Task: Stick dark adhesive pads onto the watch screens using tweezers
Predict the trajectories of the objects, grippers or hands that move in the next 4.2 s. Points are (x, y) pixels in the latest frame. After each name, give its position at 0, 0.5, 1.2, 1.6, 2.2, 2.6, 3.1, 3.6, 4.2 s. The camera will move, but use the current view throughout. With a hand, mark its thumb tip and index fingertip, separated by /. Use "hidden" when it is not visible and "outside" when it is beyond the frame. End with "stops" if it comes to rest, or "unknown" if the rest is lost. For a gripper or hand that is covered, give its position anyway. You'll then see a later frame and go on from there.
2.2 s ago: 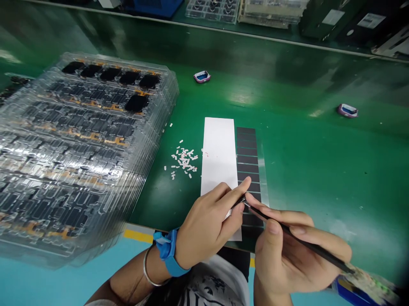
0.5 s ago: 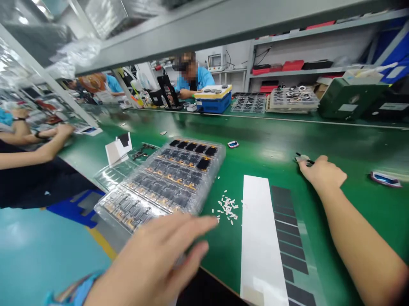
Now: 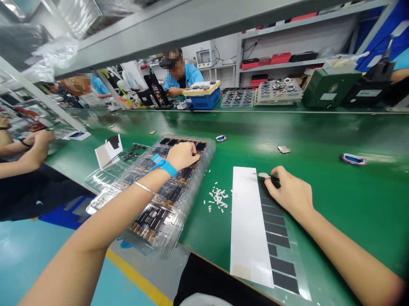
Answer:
black tweezers with taped handle: (271, 178) (263, 183) (254, 222) (246, 240) (244, 240) (243, 239) (244, 239) (252, 224) (238, 194)
watch screen with flex cable: (195, 158) (194, 158) (225, 216) (225, 217) (225, 218) (226, 220) (227, 220) (229, 224) (225, 223)
left hand: (199, 155)/(195, 153) (197, 157)/(191, 157) (231, 217)/(235, 219) (231, 216)/(233, 218) (231, 217)/(234, 218) (231, 218)/(236, 216) (233, 220)/(235, 218) (234, 225)/(239, 224) (231, 225)/(229, 223)
right hand: (268, 177)/(273, 176) (265, 181)/(268, 183) (252, 206)/(250, 207) (242, 217)/(237, 212) (243, 218)/(235, 212) (243, 217)/(236, 212) (239, 218)/(235, 213) (242, 210)/(239, 214) (225, 198)/(229, 203)

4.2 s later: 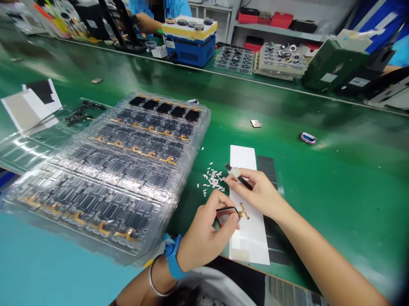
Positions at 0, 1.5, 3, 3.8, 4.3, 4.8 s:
black tweezers with taped handle: (242, 179) (252, 201) (300, 264) (330, 249) (312, 241) (315, 243)
watch screen with flex cable: (227, 212) (222, 204) (242, 273) (246, 217) stops
gray adhesive patch: (240, 254) (240, 254) (243, 256) (260, 222) (247, 219) (248, 219)
left hand: (235, 214)/(233, 214) (226, 201)/(226, 204) (241, 273)/(244, 273) (248, 209)/(247, 214) (244, 209)/(245, 214) (245, 209)/(245, 214)
right hand: (227, 184)/(229, 189) (231, 202)/(230, 210) (268, 257)/(268, 259) (297, 232)/(307, 237) (280, 226)/(290, 232) (280, 226)/(291, 231)

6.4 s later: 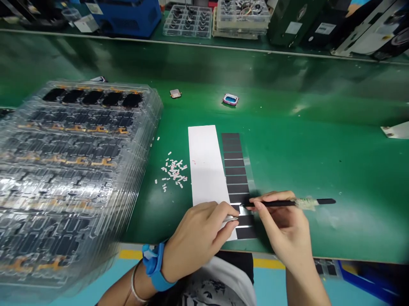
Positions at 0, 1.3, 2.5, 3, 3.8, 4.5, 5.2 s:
black tweezers with taped handle: (288, 203) (324, 235) (288, 241) (284, 246) stops
watch screen with flex cable: (229, 219) (221, 208) (219, 196) (219, 196) stops
dark adhesive pad: (245, 204) (236, 214) hidden hidden hidden hidden hidden
left hand: (233, 221)/(236, 219) (226, 212)/(236, 210) (215, 204)/(221, 170) (213, 204)/(222, 172) (216, 204)/(226, 177) stops
right hand: (257, 202)/(258, 202) (277, 218)/(292, 225) (241, 211)/(255, 220) (239, 214)/(256, 222) (242, 214)/(259, 226) (239, 215)/(257, 226) (238, 217)/(255, 229)

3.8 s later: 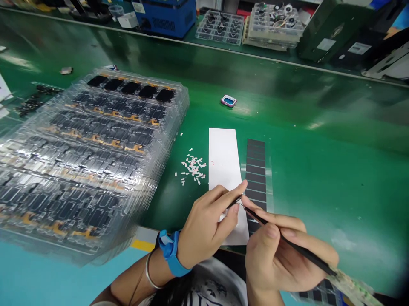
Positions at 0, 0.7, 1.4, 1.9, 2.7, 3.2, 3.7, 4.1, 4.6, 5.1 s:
black tweezers with taped handle: (316, 260) (313, 259) (312, 258) (308, 256) (266, 230) (297, 111) (285, 115) (285, 113) (256, 173) (230, 225)
watch screen with flex cable: (234, 202) (234, 203) (233, 202) (234, 200) (223, 198) hidden hidden hidden (265, 108) (265, 108)
watch screen with flex cable: (97, 81) (97, 81) (97, 81) (97, 81) (97, 81) (97, 81) (88, 73) (111, 60) (205, 191) (205, 196)
left hand: (236, 206)/(249, 181) (235, 206)/(249, 180) (232, 205)/(250, 182) (235, 204)/(248, 180) (221, 200)/(227, 198) outside/(224, 267) (105, 68)/(96, 60) (123, 65)/(122, 67) (215, 191)/(218, 197) (216, 193)/(216, 198)
right hand: (267, 220)/(289, 233) (263, 220)/(286, 233) (261, 222)/(284, 235) (255, 217)/(274, 230) (241, 213)/(240, 209) (289, 105)/(301, 120) (288, 112)/(290, 116) (290, 111)/(291, 113) (253, 160)/(249, 164) (232, 195)/(221, 191)

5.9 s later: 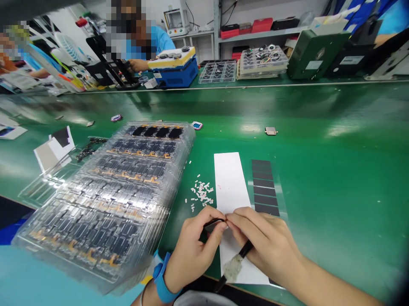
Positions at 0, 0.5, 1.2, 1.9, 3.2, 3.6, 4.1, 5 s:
black tweezers with taped handle: (240, 257) (242, 251) (238, 201) (246, 203) (302, 231) (290, 282) (314, 268) (312, 274)
watch screen with flex cable: (214, 225) (215, 225) (225, 237) (210, 217) (219, 243) (226, 282) (221, 237) (234, 236)
gray adhesive patch: (229, 275) (229, 275) (229, 275) (229, 275) (229, 275) (235, 275) (245, 252) (237, 238)
left hand: (223, 222)/(226, 225) (225, 222)/(228, 225) (229, 239)/(230, 241) (212, 215)/(214, 220) (218, 246)/(225, 245) (217, 280)/(231, 284) (226, 236)/(226, 239) (231, 228)/(234, 233)
right hand: (236, 222)/(226, 220) (235, 216)/(232, 221) (220, 200)/(216, 201) (213, 213)/(219, 224) (275, 225)/(263, 246) (251, 273)/(249, 275) (283, 254)/(294, 257) (272, 248)/(287, 257)

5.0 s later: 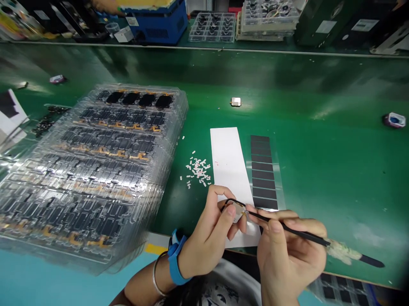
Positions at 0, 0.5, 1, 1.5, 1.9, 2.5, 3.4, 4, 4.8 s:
black tweezers with taped handle: (312, 238) (313, 238) (313, 244) (312, 238) (316, 239) (316, 234) (312, 240) (304, 252) (308, 243)
left hand: (233, 202)/(235, 207) (233, 202)/(235, 207) (232, 202)/(231, 207) (231, 202)/(232, 209) (238, 206)/(230, 208) (231, 201)/(235, 208) (235, 205)/(236, 206) (238, 211)/(237, 205) (240, 210)/(238, 208)
right hand: (272, 217)/(287, 225) (271, 219)/(287, 226) (265, 222)/(284, 229) (265, 220)/(283, 223) (276, 222)/(294, 227) (279, 219)/(295, 221) (269, 220)/(289, 225) (255, 223)/(273, 231) (259, 219)/(278, 225)

